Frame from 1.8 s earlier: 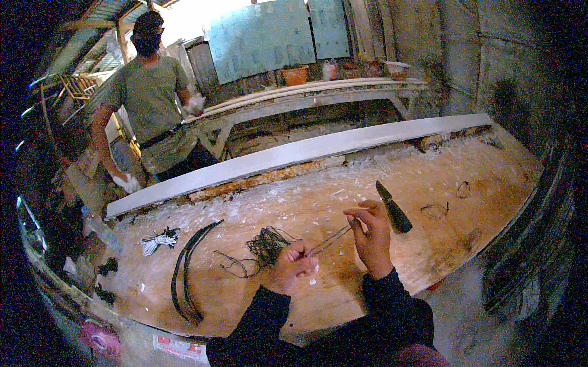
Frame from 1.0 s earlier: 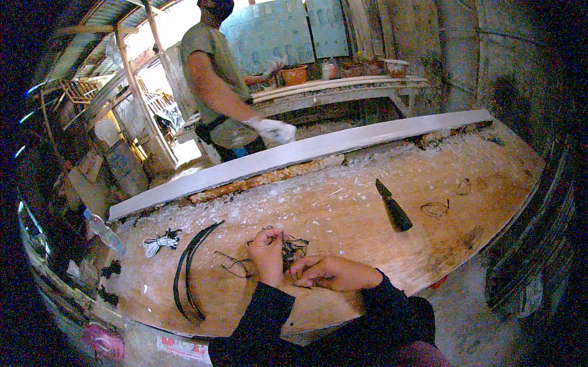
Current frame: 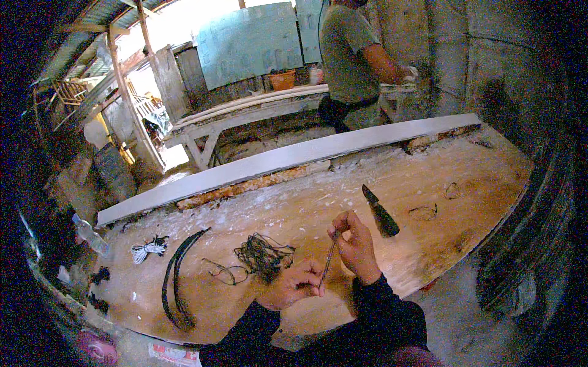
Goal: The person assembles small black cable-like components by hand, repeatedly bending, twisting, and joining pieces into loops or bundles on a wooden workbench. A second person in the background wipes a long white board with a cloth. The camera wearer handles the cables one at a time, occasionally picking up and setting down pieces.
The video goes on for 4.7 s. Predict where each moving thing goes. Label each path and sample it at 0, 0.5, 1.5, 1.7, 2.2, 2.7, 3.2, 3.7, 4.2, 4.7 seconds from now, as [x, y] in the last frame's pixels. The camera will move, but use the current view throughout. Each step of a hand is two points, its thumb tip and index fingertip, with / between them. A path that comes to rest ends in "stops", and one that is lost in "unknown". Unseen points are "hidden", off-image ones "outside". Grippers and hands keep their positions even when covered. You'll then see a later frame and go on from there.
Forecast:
thin black plastic strand: [328, 261] [305, 238] [309, 250] [333, 255] [317, 278] [263, 280] [259, 279] [276, 266] stops
left hand: [323, 296]/[320, 293] [281, 249]/[277, 243] [303, 261]/[303, 257] [324, 288]/[324, 284] [324, 328]/[315, 322] [236, 292]/[233, 291] [229, 244]/[226, 244] [244, 237]/[242, 238] [221, 241]/[219, 233] [183, 266]/[176, 268]
right hand: [331, 229]/[334, 221] [329, 234]/[331, 229] [318, 244]/[326, 245] [332, 228]/[340, 229] [320, 245]/[310, 227] [299, 279]/[300, 272] [271, 287]/[276, 286] [284, 272]/[284, 266] stops

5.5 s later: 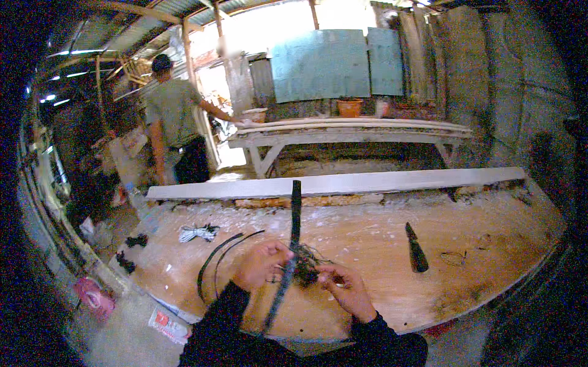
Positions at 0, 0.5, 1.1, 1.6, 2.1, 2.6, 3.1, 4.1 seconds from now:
wide black plastic strip: [291, 260] [354, 254] [346, 261] stops
left hand: [290, 253]/[289, 255] [350, 261]/[351, 263] [344, 259]/[346, 259] [343, 256]/[344, 254] [342, 256]/[342, 255] [345, 257]/[345, 252] [345, 261]/[343, 259] [345, 261]/[346, 260]
right hand: [320, 279]/[319, 270] [363, 265]/[365, 259] [348, 269]/[350, 261] [350, 266]/[355, 258] [346, 266]/[352, 257] [348, 264]/[352, 257] [348, 263]/[351, 260] [350, 265]/[353, 264]

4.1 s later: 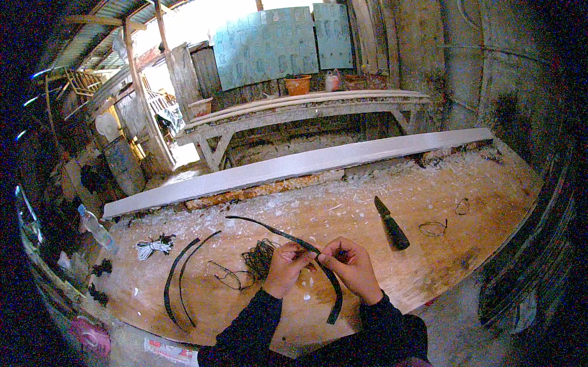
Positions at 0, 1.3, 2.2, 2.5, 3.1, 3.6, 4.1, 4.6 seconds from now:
wide black plastic strip: [315, 253] [306, 249] [315, 255] [315, 253] [326, 258] [324, 258] [325, 253] [328, 259]
left hand: [314, 253]/[315, 252] [313, 248]/[305, 246] [319, 255]/[313, 246] [317, 252]/[312, 243] [327, 260]/[324, 253] [323, 259]/[319, 251] [322, 258]/[319, 239] [325, 265]/[324, 249]
right hand: [320, 258]/[323, 256] [323, 252]/[325, 251] [324, 255]/[325, 258] [323, 251]/[326, 252] [325, 253]/[335, 254] [327, 257]/[328, 245] [332, 248]/[340, 245] [336, 245]/[346, 244]

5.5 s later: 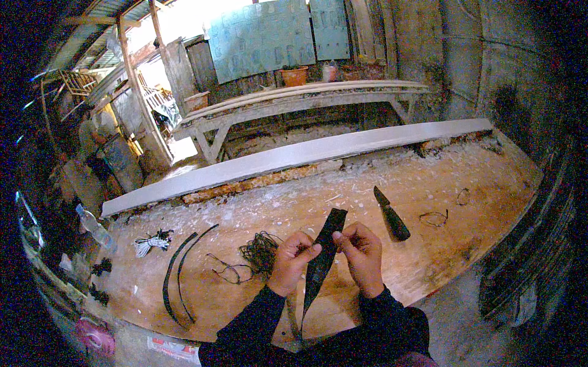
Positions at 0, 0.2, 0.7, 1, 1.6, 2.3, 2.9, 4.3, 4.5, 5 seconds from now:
wide black plastic strip: [322, 255] [319, 251] [319, 241] [319, 243] [313, 235] [303, 231] [310, 232] [314, 249] [314, 249] [314, 255]
left hand: [319, 245]/[311, 250] [315, 242]/[307, 247] [318, 244]/[315, 234] [315, 241]/[311, 235] [316, 245]/[312, 229] [304, 236]/[297, 225] [313, 246]/[306, 230] [321, 249]/[319, 244] stops
right hand: [335, 234]/[341, 241] [329, 238]/[336, 242] [326, 242]/[329, 244] [325, 242]/[328, 240] [325, 244]/[328, 246] [318, 256]/[317, 239] [324, 245]/[323, 232] [328, 251]/[328, 249] stops

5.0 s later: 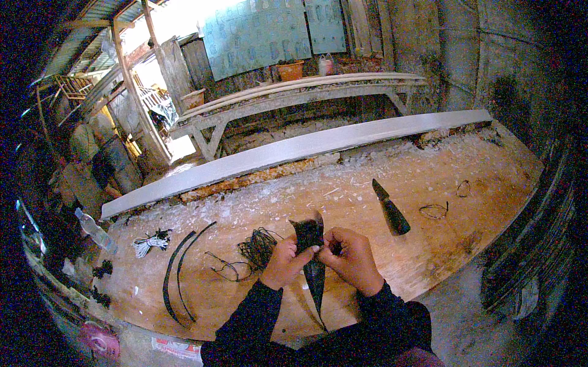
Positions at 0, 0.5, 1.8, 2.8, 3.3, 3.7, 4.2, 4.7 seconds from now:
wide black plastic strip: [312, 250] [313, 241] [279, 239] [319, 247] [318, 248] [319, 251] [316, 242] [218, 230]
left hand: [317, 248]/[319, 240] [316, 247]/[320, 242] [281, 234]/[281, 234] [322, 244]/[319, 243] [324, 245]/[322, 241] [324, 248]/[326, 240] [315, 245]/[320, 240] [191, 218]/[197, 217]
right hand: [322, 248]/[326, 247] [325, 250]/[328, 252] [332, 236]/[332, 236] [329, 243]/[329, 245] [329, 250]/[335, 250] [328, 246]/[334, 246] [322, 251]/[329, 255] [339, 265]/[344, 259]

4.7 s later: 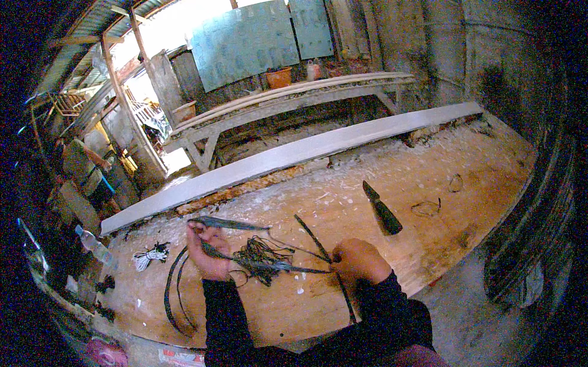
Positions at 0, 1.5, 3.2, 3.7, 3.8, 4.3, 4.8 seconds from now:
wide black plastic strip: [213, 240] [310, 248] [236, 241] [221, 238] [229, 239] [310, 257] [310, 252]
narrow black plastic strip: [331, 262] [351, 281] stops
narrow black plastic strip: hidden hidden [336, 251] [372, 243] [358, 246] [364, 290] hidden
left hand: [187, 230]/[192, 228] [312, 250]/[309, 251] [218, 228]/[223, 229] [198, 224]/[202, 222] [212, 224]/[217, 222] [311, 255]/[307, 250] [308, 252]/[306, 252]
right hand: [333, 267]/[338, 262] [319, 253]/[324, 251] [333, 256]/[343, 250] [371, 249]/[376, 246] [357, 248]/[363, 245] [319, 261]/[320, 255] [317, 252]/[318, 252]

